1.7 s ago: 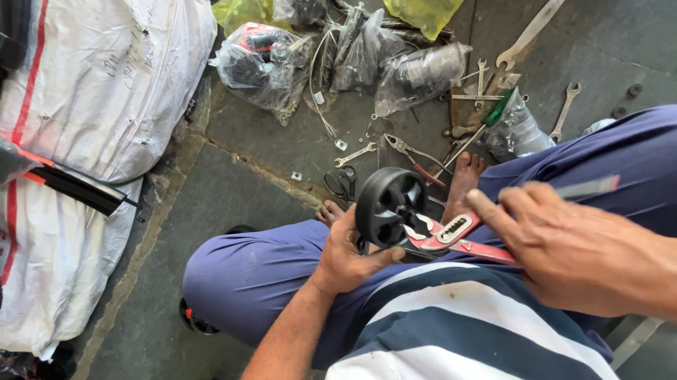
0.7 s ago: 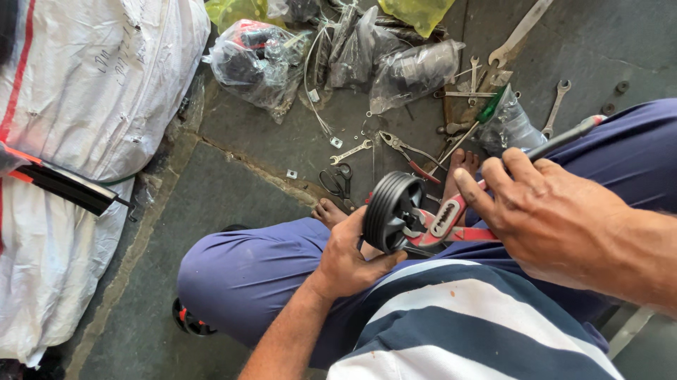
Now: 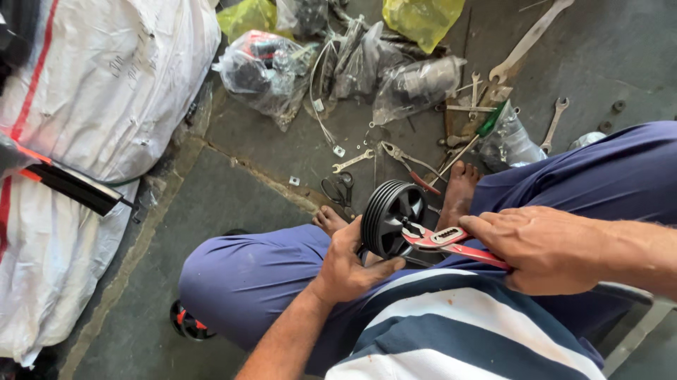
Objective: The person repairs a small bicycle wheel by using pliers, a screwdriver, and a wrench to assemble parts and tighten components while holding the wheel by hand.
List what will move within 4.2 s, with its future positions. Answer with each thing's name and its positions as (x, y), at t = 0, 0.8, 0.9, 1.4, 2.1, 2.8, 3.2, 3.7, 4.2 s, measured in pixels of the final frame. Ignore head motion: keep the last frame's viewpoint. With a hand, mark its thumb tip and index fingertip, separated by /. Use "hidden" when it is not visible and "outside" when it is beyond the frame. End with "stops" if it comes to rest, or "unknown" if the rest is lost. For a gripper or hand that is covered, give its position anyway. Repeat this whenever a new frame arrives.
black plastic training wheel: (394, 218) (375, 202) (376, 202) (386, 199) (383, 201) (382, 197) (377, 194) stops
red-handled slip-joint pliers: (457, 241) (488, 227) (488, 210) (474, 208) (466, 206) (460, 205) (450, 205) stops
left hand: (402, 262)/(396, 223) (383, 244)/(371, 189) (383, 243)/(374, 190) (395, 241)/(384, 200) (391, 239)/(385, 197) (392, 236)/(383, 193) stops
right hand: (521, 273)/(463, 219) (498, 260)/(509, 266) (506, 248)/(511, 252) (502, 252)/(481, 221) (503, 243)/(488, 237) (495, 245)/(477, 236) (477, 243)/(473, 242) (467, 250)/(483, 256) (477, 244)/(473, 247)

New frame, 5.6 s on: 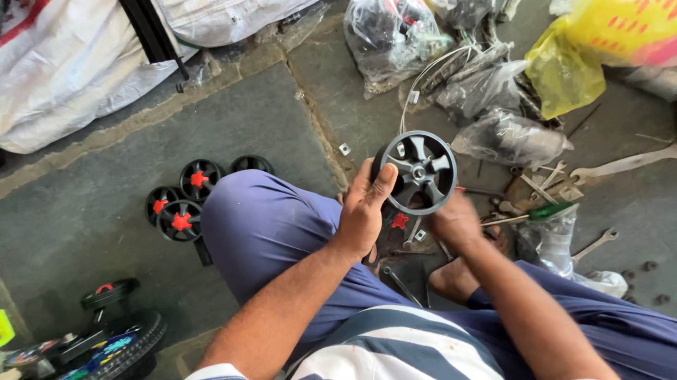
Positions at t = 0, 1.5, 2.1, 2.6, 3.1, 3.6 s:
black plastic training wheel: (417, 173) (457, 207) (455, 202) (451, 205) (451, 208) (451, 213)
red star-shaped hub cap: (400, 221) (459, 228) (457, 224) (505, 232) (492, 226) (474, 229)
left hand: (388, 169)/(398, 174) (451, 227)/(447, 186) (450, 220)/(444, 186) (443, 207)/(438, 186) (442, 206)/(442, 188) (446, 212)/(442, 187)
right hand: (432, 215)/(427, 202) (469, 238)/(481, 220) (450, 242)/(468, 225) (521, 247)/(513, 211) (511, 239)/(500, 209) (474, 247)/(491, 223)

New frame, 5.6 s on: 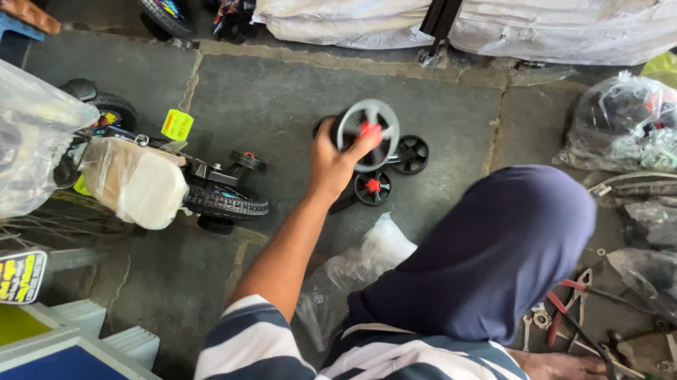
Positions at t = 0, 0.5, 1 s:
black plastic training wheel: (367, 135) (348, 192) (353, 165)
red star-shaped hub cap: (369, 131) (349, 191) (354, 166)
left hand: (375, 136)/(358, 121) (351, 188)/(343, 181) (356, 149)/(321, 139)

